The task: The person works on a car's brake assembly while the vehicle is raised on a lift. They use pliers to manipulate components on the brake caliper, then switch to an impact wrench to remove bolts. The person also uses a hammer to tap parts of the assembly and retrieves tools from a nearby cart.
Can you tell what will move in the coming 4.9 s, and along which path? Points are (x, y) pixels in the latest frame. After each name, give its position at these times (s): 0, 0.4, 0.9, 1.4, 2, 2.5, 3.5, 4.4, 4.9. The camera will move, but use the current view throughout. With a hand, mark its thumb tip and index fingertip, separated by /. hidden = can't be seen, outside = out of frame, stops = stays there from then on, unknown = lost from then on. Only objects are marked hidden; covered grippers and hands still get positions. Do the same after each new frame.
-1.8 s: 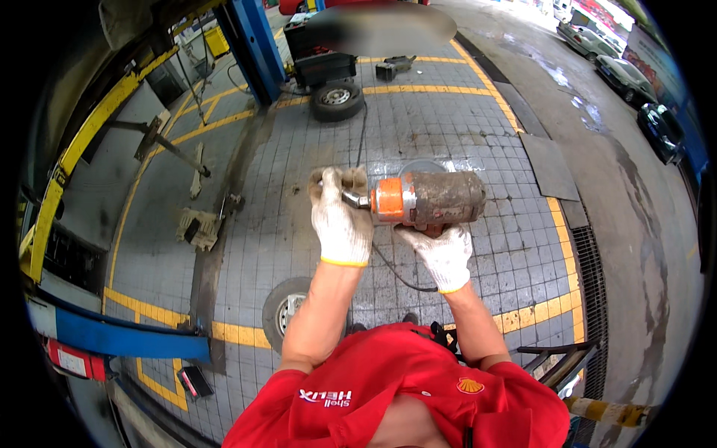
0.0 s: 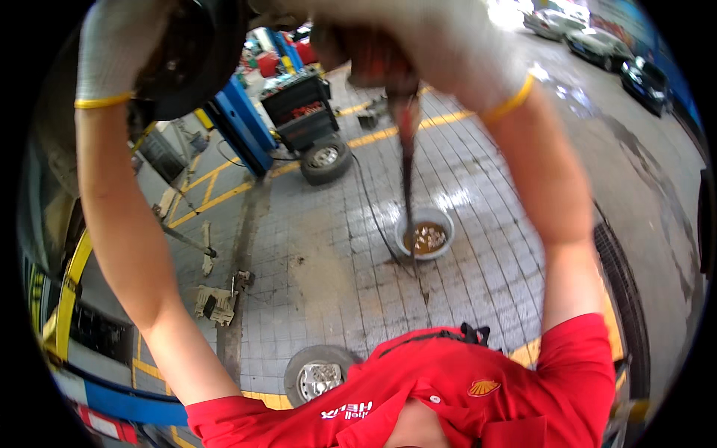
orange and gray impact wrench: (367, 47) (390, 82) (315, 180) (190, 192) hidden hidden hidden hidden hidden
chrome deep socket: hidden outside (238, 53) hidden hidden hidden hidden hidden hidden
black air hose: (410, 230) (437, 277) (449, 286) (436, 309) (276, 201) (254, 158) (256, 152) (300, 174) (296, 192)
right hand: (275, 36)/(300, 21) (337, 143)/(320, 113) (344, 255)/(322, 135) (352, 156)/outside unknown

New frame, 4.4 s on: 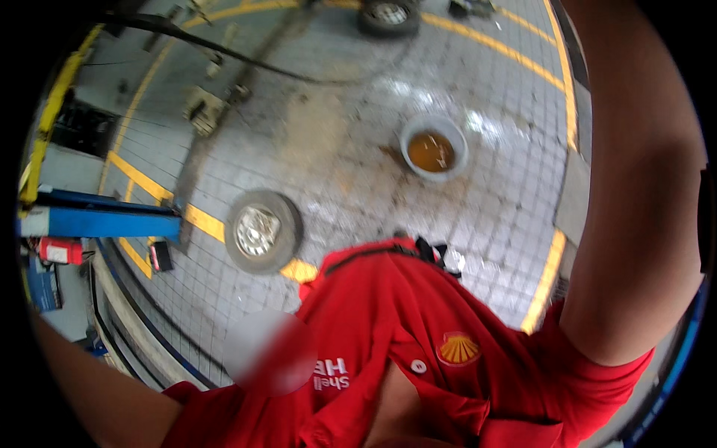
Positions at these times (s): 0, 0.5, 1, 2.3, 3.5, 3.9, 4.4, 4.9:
orange and gray impact wrench: hidden hidden hidden hidden (284, 279) (286, 291) (303, 285) (307, 280)
chrome deep socket: hidden hidden hidden hidden (315, 224) (322, 218) (337, 217) (356, 224)
black air hose: (269, 68) (294, 69) (299, 45) (260, 122) (293, 188) (311, 180) (336, 195) (347, 200)
left hand: (230, 132)/(184, 78) (302, 215)/(284, 188) unknown

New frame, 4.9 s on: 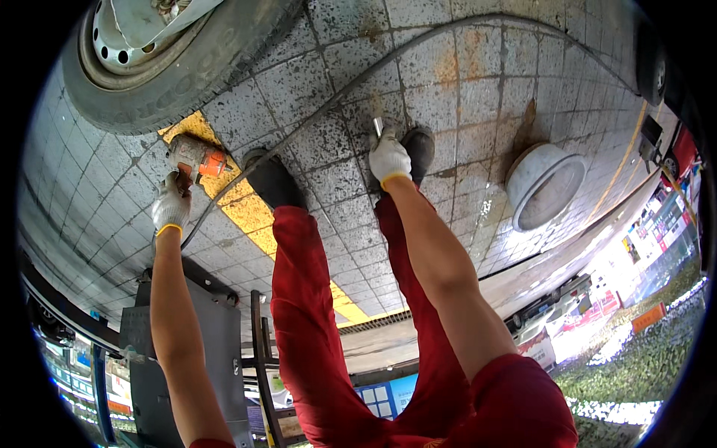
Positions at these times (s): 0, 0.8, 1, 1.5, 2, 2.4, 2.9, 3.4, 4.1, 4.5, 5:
chrome deep socket: (379, 127) (382, 116) (386, 120) (392, 118) (374, 127) (367, 113) hidden hidden hidden hidden hidden
left hand: (187, 190)/(175, 173) (386, 252)/(374, 239) (392, 254)/(382, 240) (397, 244)/(387, 228) (386, 247)/(375, 233) (392, 244)/(380, 228) (389, 234)/(373, 219) (385, 222)/(370, 206) (317, 359)/(347, 326) outside/(235, 433) (272, 422)/(273, 402)
right hand: (373, 136)/(387, 136) (373, 125)/(389, 129) (375, 123)/(384, 121) (380, 126)/(392, 133) (366, 133)/(383, 141) (368, 119)/(380, 109) outside outside (336, 396)/(336, 340) outside (542, 317)/(531, 315)

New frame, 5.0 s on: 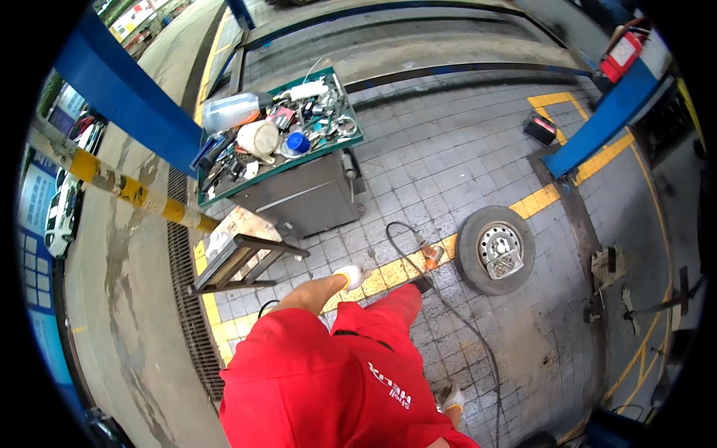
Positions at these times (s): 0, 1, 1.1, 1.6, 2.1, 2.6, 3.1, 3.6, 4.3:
left hand: (372, 273)/(362, 274) (421, 271)/(422, 259) (421, 279)/(423, 266) (423, 327)/(425, 310) (405, 390)/(411, 371) (394, 411)/(407, 398) (376, 447)/(388, 437) outside outside
right hand: (456, 383)/(448, 385) (358, 384)/(348, 378) (339, 382)/(332, 376) (305, 397)/(306, 392) (280, 401)/(282, 399) (265, 392)/(267, 387) (272, 402)/(271, 400) outside outside

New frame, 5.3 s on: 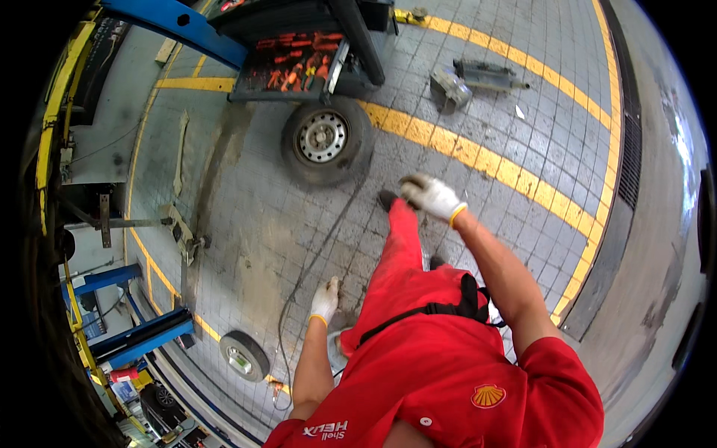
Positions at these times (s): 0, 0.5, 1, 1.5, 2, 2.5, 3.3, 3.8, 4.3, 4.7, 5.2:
chrome deep socket: hidden (332, 137) outside outside outside outside outside outside outside outside outside
black drawer of orange-handled pliers: (289, 67) (289, 67) (289, 67) (289, 67) (287, 69) (301, 56) hidden hidden hidden hidden hidden
black drawer with gloves and tape: hidden hidden hidden hidden hidden hidden (303, 58) (306, 67) (306, 77) stops
left hand: (336, 278)/(339, 284) (323, 134)/(324, 138) (284, 124)/(286, 130) (304, 108)/(306, 119) (320, 85)/(314, 107) (339, 50)/(334, 61) (336, 48)/(342, 51) (349, 73)/(348, 74) (323, 87)/(322, 91) (307, 71)/(302, 77) (285, 83)/(278, 87)
right hand: (406, 190)/(405, 181) (325, 137)/(327, 129) outside outside outside outside outside outside outside outside outside

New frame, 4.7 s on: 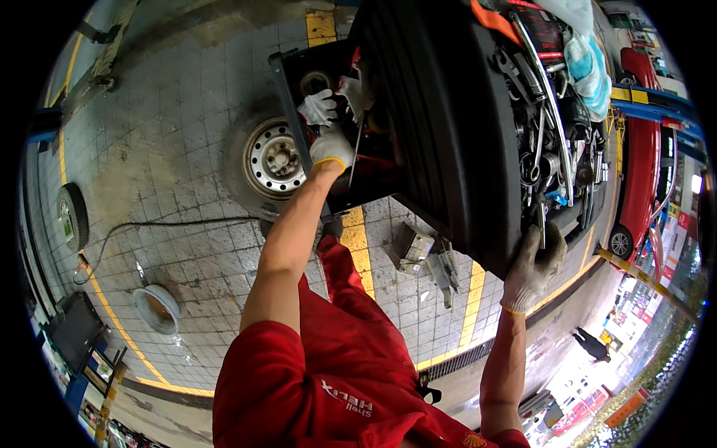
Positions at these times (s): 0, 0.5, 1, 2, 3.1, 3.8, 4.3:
orange-handled hammer: hidden (319, 117) (329, 111) (276, 235) (222, 436) (185, 422) hidden
left hand: (347, 140)/(336, 129) (303, 156)/(293, 139) (286, 114)/(283, 108) (279, 288)/(263, 271) (264, 447)/(247, 439) (205, 431)/(199, 412) outside
right hand: (537, 229)/(549, 224) (534, 227)/(548, 219) (534, 226)/(545, 216) (516, 223)/(532, 207) (244, 444)/(243, 431) (219, 434)/(214, 423) outside

